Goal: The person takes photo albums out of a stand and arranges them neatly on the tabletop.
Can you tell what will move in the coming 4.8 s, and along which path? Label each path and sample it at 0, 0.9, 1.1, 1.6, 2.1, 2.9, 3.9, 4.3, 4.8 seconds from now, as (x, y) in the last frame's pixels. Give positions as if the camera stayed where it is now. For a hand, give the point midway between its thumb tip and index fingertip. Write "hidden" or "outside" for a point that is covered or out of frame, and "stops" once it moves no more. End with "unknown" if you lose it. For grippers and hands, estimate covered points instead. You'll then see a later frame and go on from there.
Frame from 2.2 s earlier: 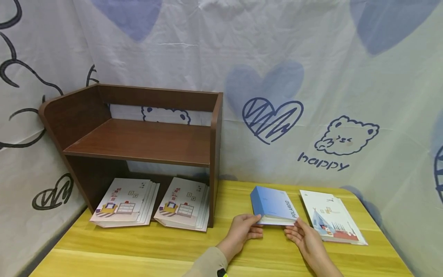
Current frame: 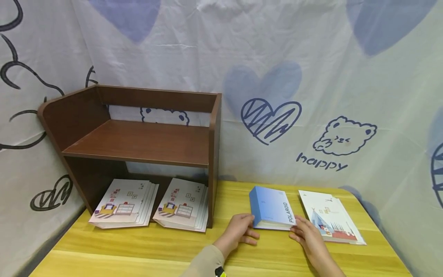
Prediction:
left hand: (251, 213) (251, 215) (251, 213) (251, 212) (253, 212) (255, 206) (242, 212) (232, 215) (216, 217)
right hand: (291, 214) (289, 214) (289, 214) (289, 215) (291, 211) (291, 205) (277, 208) (269, 210) (254, 213)

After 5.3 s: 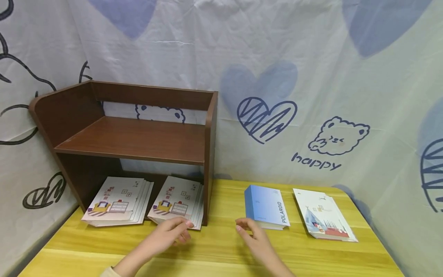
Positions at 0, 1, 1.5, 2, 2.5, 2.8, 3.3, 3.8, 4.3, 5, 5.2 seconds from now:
white photo album with yellow armchair illustration: (177, 201) (177, 201) (177, 201) (177, 201) (177, 201) (177, 202) (176, 206) (176, 207) (175, 208) stops
left hand: (192, 219) (169, 216) (158, 217) (154, 216) (154, 214) (154, 214) (155, 218) (156, 220) (157, 219) (153, 217) (152, 219)
right hand: (233, 219) (205, 225) (200, 225) (198, 223) (199, 224) (199, 225) (199, 226) (198, 227) (198, 229) stops

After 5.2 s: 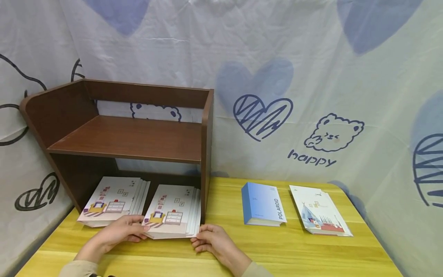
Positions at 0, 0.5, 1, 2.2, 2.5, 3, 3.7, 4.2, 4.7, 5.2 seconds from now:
white photo album with yellow armchair illustration: (172, 210) (171, 210) (171, 210) (167, 211) (167, 211) (166, 211) (163, 209) (167, 209) (175, 211) (185, 213)
left hand: (149, 218) (149, 222) (148, 224) (146, 227) (147, 226) (145, 224) (145, 222) (148, 221) (153, 223) (160, 226)
right hand: (196, 229) (195, 233) (195, 233) (193, 234) (193, 233) (192, 234) (192, 234) (196, 235) (202, 238) (210, 242)

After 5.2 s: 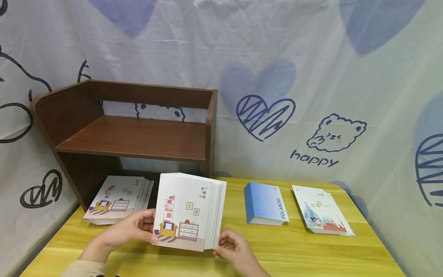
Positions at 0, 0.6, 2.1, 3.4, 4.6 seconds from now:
white photo album with yellow armchair illustration: (189, 212) (201, 216) (226, 220) (234, 218) (240, 230)
left hand: (164, 223) (171, 232) (195, 236) (204, 234) (211, 237)
right hand: (214, 240) (224, 245) (248, 249) (257, 250) (265, 244)

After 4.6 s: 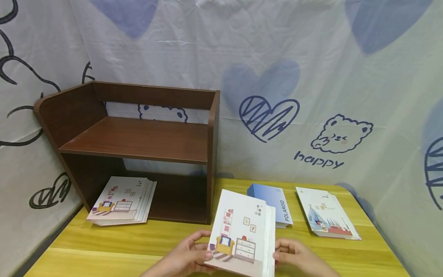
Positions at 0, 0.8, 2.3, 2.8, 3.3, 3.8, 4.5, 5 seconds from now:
white photo album with yellow armchair illustration: (243, 232) (257, 235) (284, 248) (288, 253) (291, 256) (293, 259) (297, 259) (298, 260)
left hand: (213, 239) (227, 242) (253, 258) (258, 262) (264, 266) (269, 271) (265, 257) (264, 252)
right hand: (268, 247) (284, 246) (310, 257) (317, 261) (321, 265) (324, 266) (327, 271) (329, 274)

